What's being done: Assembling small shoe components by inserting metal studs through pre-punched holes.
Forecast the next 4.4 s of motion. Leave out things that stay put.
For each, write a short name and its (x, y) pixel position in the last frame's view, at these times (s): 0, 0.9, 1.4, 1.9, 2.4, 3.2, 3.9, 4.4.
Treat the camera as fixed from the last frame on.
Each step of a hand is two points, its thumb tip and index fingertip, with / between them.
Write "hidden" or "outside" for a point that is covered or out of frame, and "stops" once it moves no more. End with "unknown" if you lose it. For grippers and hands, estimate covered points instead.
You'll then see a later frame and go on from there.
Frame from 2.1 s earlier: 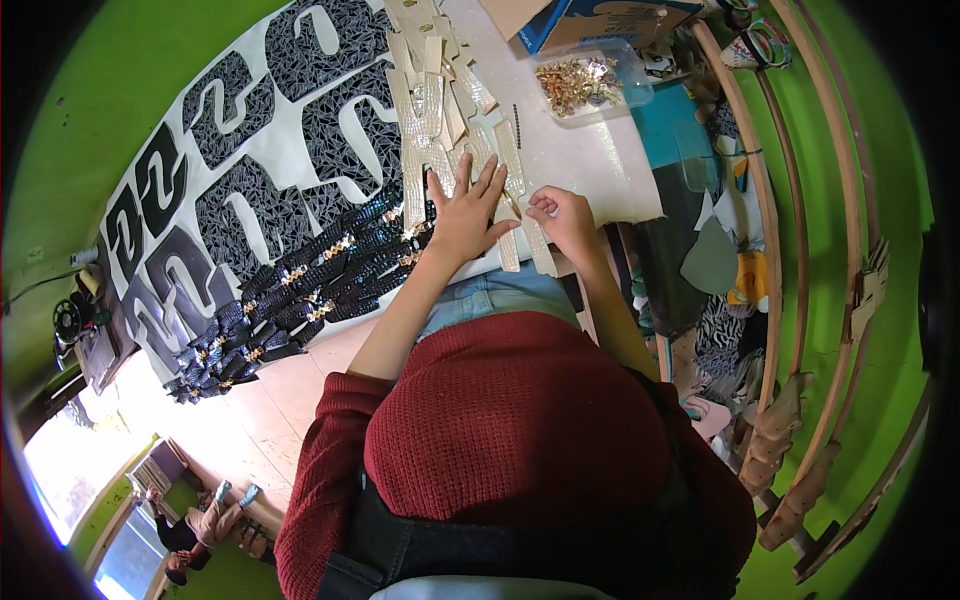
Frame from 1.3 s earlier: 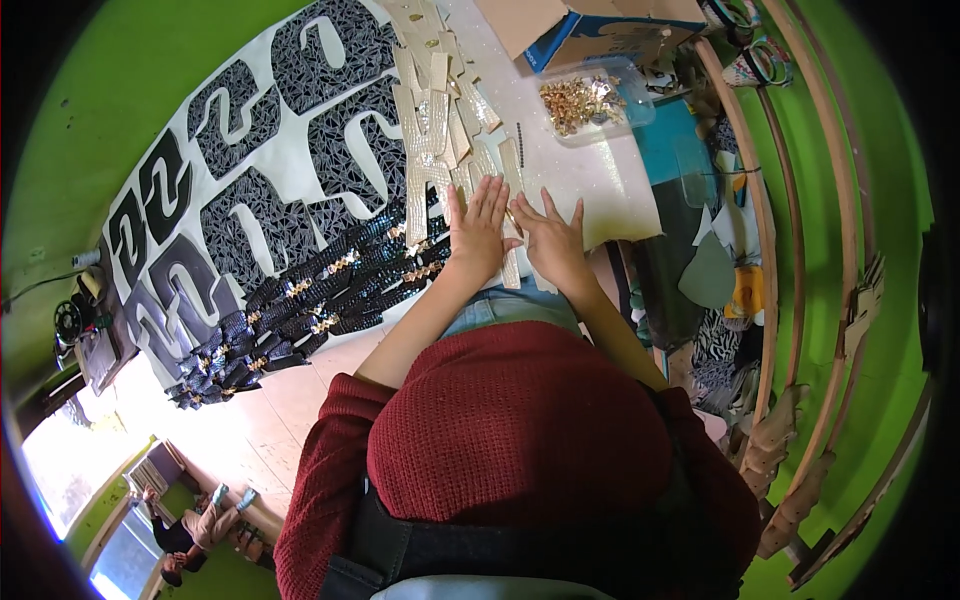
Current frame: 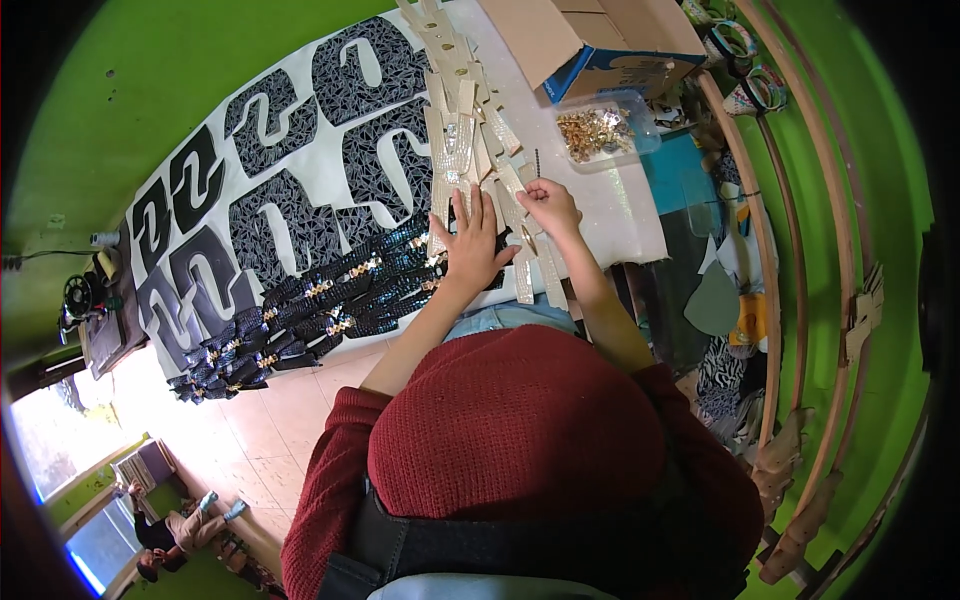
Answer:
left hand: (516, 249)/(486, 195) (518, 252)/(497, 189) (515, 248)/(496, 200) (514, 250)/(496, 195) (515, 249)/(496, 202) (507, 224)/(497, 200) (451, 201)/(429, 192) (436, 191)/(422, 189)
right hand: (518, 196)/(526, 194) (525, 174)/(516, 179) (523, 192)/(529, 187) (517, 200)/(511, 173) (523, 198)/(517, 151) (515, 172)/(509, 151) (508, 210)/(505, 183) (500, 201)/(504, 177)

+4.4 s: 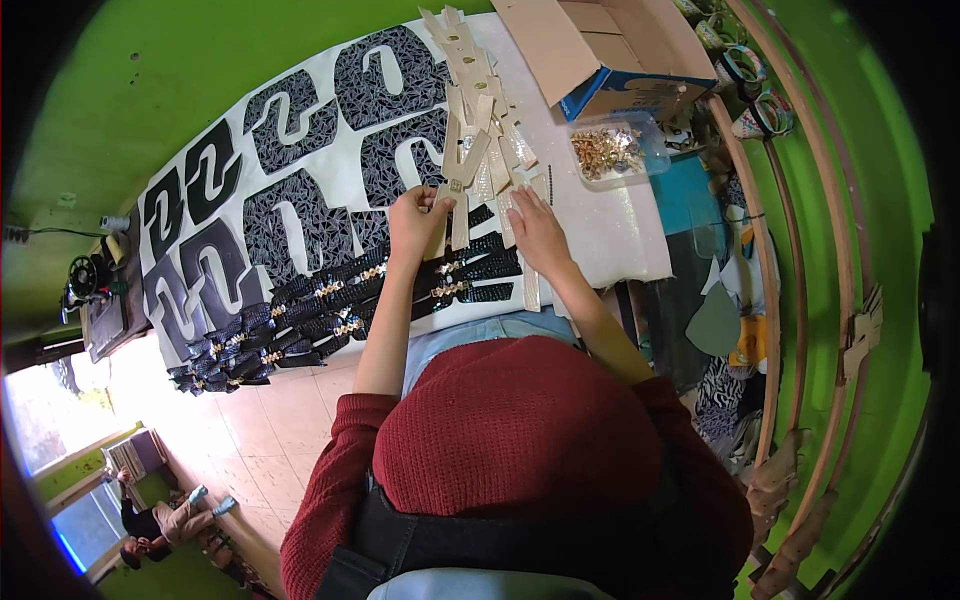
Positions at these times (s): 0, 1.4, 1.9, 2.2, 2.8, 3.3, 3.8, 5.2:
beige H-shaped sandal strap with rhinestone ornament: (456, 186) (470, 143) stops
beige H-shaped sandal strap with rhinestone ornament: (531, 237) (542, 248) (541, 254) (534, 249) (520, 250) stops
left hand: (450, 202)/(436, 198) (533, 278)/(530, 250) (533, 282)/(530, 260) (528, 272)/(522, 252) (511, 270)/(506, 255) (515, 270)/(508, 255) (519, 263)/(516, 223) (455, 174)/(440, 157)
right hand: (512, 215)/(517, 192) (548, 241)/(550, 226) (546, 246)/(551, 230) (540, 241)/(549, 227) (528, 244)/(538, 228) (529, 237)/(537, 224) (530, 243)/(534, 219) (491, 171)/(492, 162)

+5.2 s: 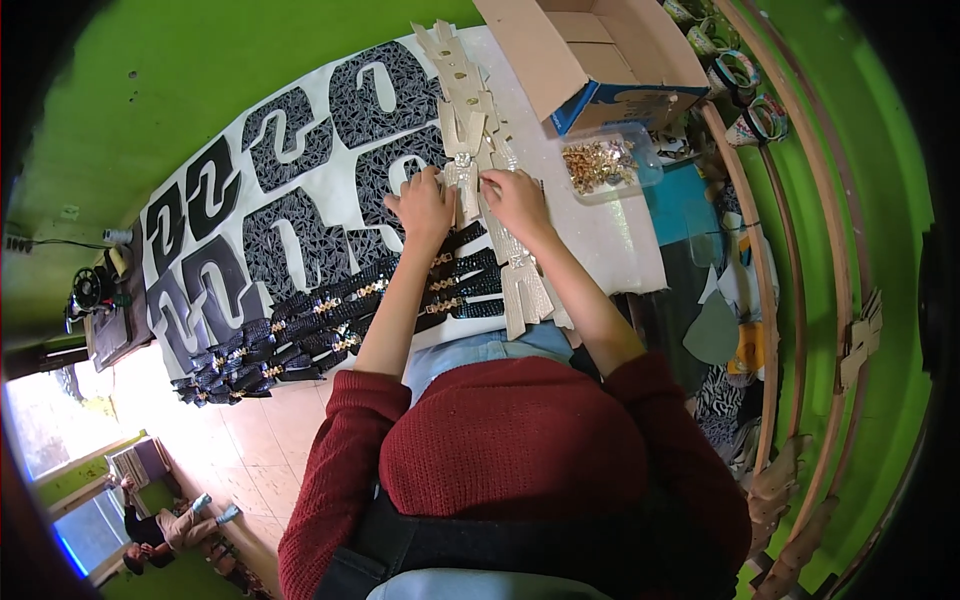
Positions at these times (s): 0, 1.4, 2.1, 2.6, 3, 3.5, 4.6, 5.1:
beige H-shaped sandal strap with rhinestone ornament: (462, 160) (476, 205) (453, 206) (437, 197) (452, 187) (458, 196) (467, 194) (473, 188)
left hand: (449, 189)/(434, 173) (480, 209)/(477, 201) (455, 209)/(447, 189) (443, 193)/(443, 182) (471, 178)/(459, 169) (478, 189)/(459, 173) (496, 203)/(472, 183) (497, 211)/(479, 169)
right hand: (484, 186)/(485, 177) (498, 193)/(503, 192) (511, 159)/(502, 158) (485, 187)/(484, 183) (508, 170)/(514, 161) (527, 183)/(527, 176) (493, 165)/(495, 150) (495, 170)/(494, 156)

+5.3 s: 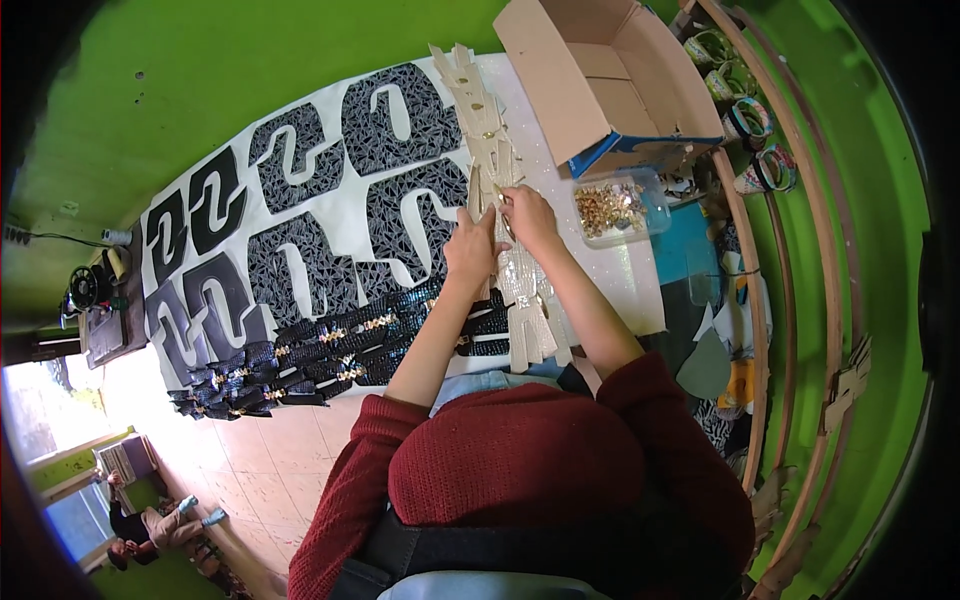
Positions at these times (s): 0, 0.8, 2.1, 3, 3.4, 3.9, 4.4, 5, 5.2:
beige H-shaped sandal strap with rhinestone ornament: (483, 223) (484, 226) (522, 291) (533, 277) (542, 277) (540, 279) (534, 274) (524, 283) (528, 278)
left hand: (505, 252)/(491, 208) (508, 248)/(492, 208) (529, 284)/(508, 255) (512, 275)/(499, 242) (513, 288)/(506, 249) (524, 304)/(513, 254) (506, 277)/(490, 247) (502, 292)/(488, 250) (503, 287)/(494, 253)
right hand: (505, 208)/(504, 193) (519, 209)/(513, 184) (535, 295)/(530, 279) (529, 268)/(534, 250) (534, 269)/(540, 255) (537, 269)/(538, 256) (535, 267)/(534, 251) (528, 279)/(526, 267) (531, 274)/(528, 263)

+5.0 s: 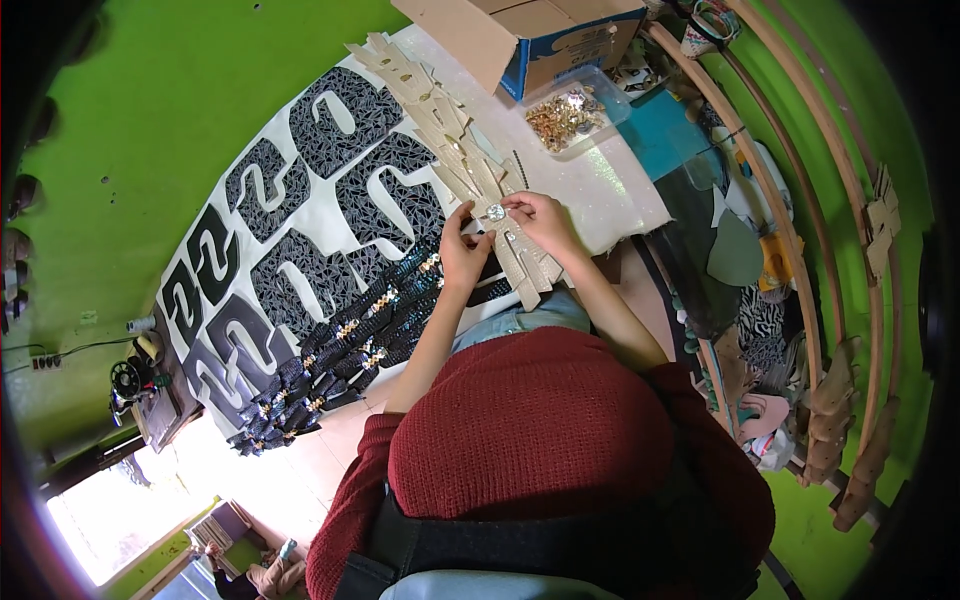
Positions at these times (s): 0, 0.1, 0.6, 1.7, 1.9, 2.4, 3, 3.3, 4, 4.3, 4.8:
left hand: (492, 235)/(464, 201) (491, 230)/(471, 201) (495, 227)/(483, 201) (512, 230)/(492, 195) (509, 232)/(493, 196) (521, 234)/(496, 197) (511, 232)/(485, 200) (509, 234)/(486, 200) (509, 229)/(485, 198) (508, 227)/(479, 195) (513, 235)/(487, 205)
right hand: (512, 213)/(505, 202) (512, 207)/(506, 198) (519, 205)/(514, 195) (518, 207)/(523, 191) (519, 209)/(524, 193) (535, 219)/(545, 207) (509, 214)/(498, 190) (512, 214)/(499, 190) (509, 210)/(498, 189) (516, 204)/(505, 188) (515, 208)/(506, 194)

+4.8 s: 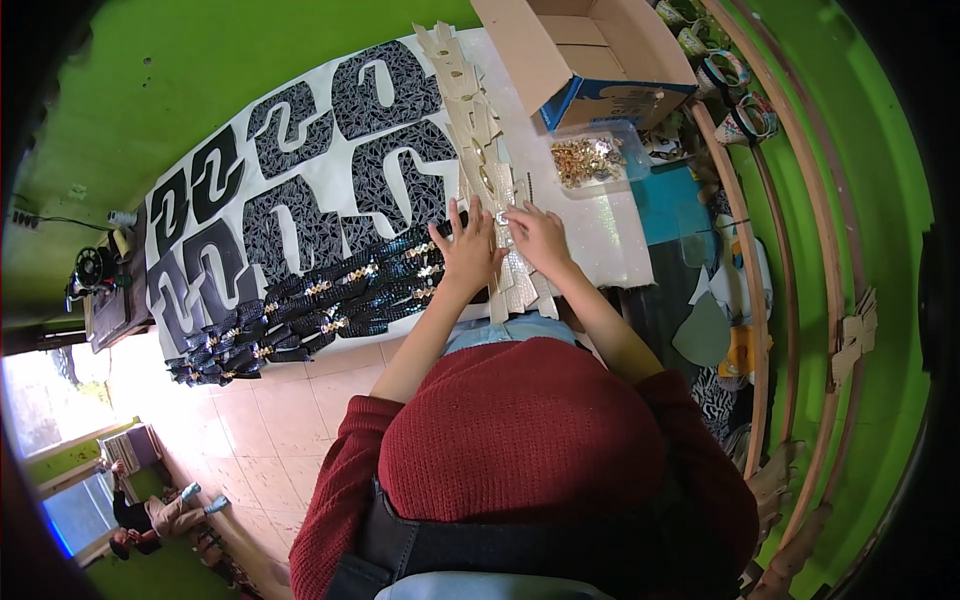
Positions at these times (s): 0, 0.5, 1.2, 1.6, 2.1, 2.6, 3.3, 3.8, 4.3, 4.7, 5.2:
beige H-shaped sandal strap with rhinestone ornament: (502, 219) (502, 218) (480, 201) (451, 222) (460, 236) (452, 219) (466, 232) (468, 232) (469, 234) (439, 190) (438, 175)
left hand: (502, 251)/(487, 216) (497, 249)/(481, 233) (494, 207)/(488, 197) (464, 231)/(460, 221) (475, 242)/(467, 232) (468, 226)/(461, 221) (482, 241)/(483, 235) (486, 242)/(487, 235) (484, 240)/(485, 235) (453, 192)/(461, 186) (457, 183)/(460, 175)
right hand: (512, 226)/(508, 212) (510, 234)/(517, 218) (503, 209)/(499, 201) (495, 263)/(516, 232) (495, 264)/(511, 237) (505, 257)/(512, 242) (517, 273)/(525, 254) (519, 277)/(520, 266) (508, 269)/(505, 254) (509, 189)/(511, 181) (504, 171)/(512, 165)

